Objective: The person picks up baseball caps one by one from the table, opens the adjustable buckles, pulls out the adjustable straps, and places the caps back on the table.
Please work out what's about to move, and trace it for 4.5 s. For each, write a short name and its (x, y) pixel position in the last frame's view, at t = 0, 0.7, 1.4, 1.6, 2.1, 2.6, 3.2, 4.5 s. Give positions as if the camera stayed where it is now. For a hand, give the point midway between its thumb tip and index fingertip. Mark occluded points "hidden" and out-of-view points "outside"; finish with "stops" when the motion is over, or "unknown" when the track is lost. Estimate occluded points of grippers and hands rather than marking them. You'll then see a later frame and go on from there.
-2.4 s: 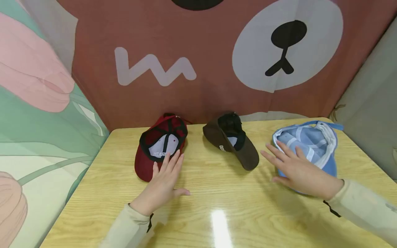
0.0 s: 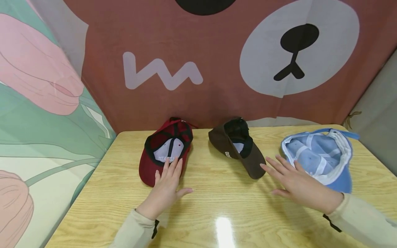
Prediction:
dark brown baseball cap: (236, 145) (236, 145) (236, 145) (236, 145) (236, 145) (237, 144) (235, 146) (227, 145)
right hand: (268, 180) (259, 179) (249, 176) (248, 175) (246, 173) (246, 171) (249, 169) (244, 170)

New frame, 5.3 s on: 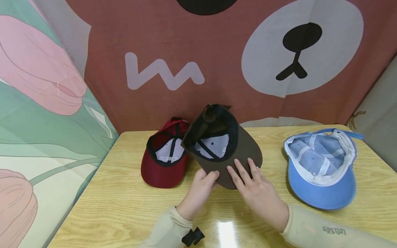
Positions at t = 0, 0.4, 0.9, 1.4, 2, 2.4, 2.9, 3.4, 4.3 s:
dark brown baseball cap: (221, 145) (216, 142) (213, 142) (217, 144) (226, 147) (228, 148) (235, 151) (233, 151) (222, 155)
left hand: (224, 170) (214, 169) (210, 170) (214, 171) (220, 176) (221, 177) (205, 165) (204, 161) (232, 164)
right hand: (240, 175) (239, 178) (253, 156) (254, 144) (259, 142) (262, 137) (267, 135) (266, 137) (251, 143)

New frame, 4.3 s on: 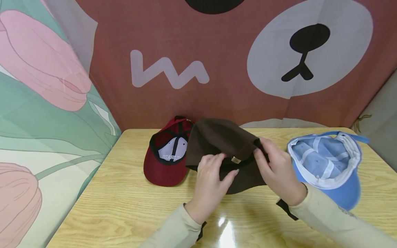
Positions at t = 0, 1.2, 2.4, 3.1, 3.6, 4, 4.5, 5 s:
dark brown baseball cap: (226, 155) (234, 168) (226, 171) (236, 175) (238, 183) (241, 192) (238, 179) (233, 179)
left hand: (236, 165) (221, 153) (222, 138) (220, 140) (229, 146) (226, 154) (223, 145) (219, 138)
right hand: (256, 144) (255, 145) (225, 133) (235, 135) (233, 142) (231, 149) (237, 137) (233, 138)

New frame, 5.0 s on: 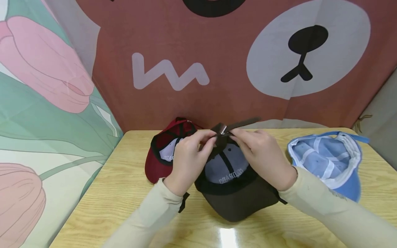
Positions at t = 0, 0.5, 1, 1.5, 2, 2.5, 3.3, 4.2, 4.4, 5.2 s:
dark brown baseball cap: (232, 178) (221, 182) (223, 178) (228, 172) (228, 177) (230, 174) (232, 174) stops
right hand: (232, 138) (234, 140) (239, 140) (240, 137) (242, 139) (243, 136) (243, 136) (246, 135) stops

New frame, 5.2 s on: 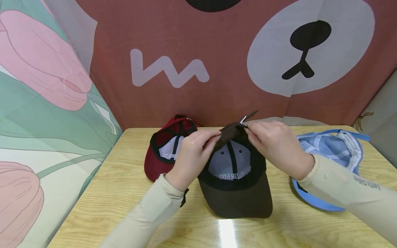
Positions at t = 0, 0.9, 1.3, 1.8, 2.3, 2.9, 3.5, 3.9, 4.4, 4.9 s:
dark brown baseball cap: (234, 174) (236, 173) (237, 173) (238, 172) (240, 173) (240, 169) (244, 160) (244, 156) (241, 154) (238, 155)
left hand: (222, 136) (220, 137) (220, 137) (218, 138) (217, 138) (213, 139) (229, 156) (222, 152) (207, 149) (204, 142)
right hand: (249, 133) (253, 131) (254, 130) (257, 129) (260, 129) (259, 125) (253, 121) (256, 118) (258, 116) (256, 127)

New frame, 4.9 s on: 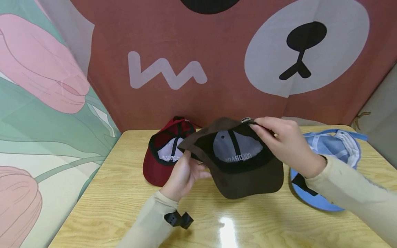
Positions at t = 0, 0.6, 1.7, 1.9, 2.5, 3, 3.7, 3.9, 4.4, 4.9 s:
dark brown baseball cap: (236, 156) (229, 151) (223, 143) (224, 143) (232, 145) (240, 148) (244, 154) stops
left hand: (202, 144) (198, 143) (190, 142) (189, 143) (193, 142) (189, 141) (190, 144) (191, 145) (193, 147) (194, 148)
right hand: (253, 128) (252, 142) (267, 144) (265, 151) (267, 160) (270, 161) stops

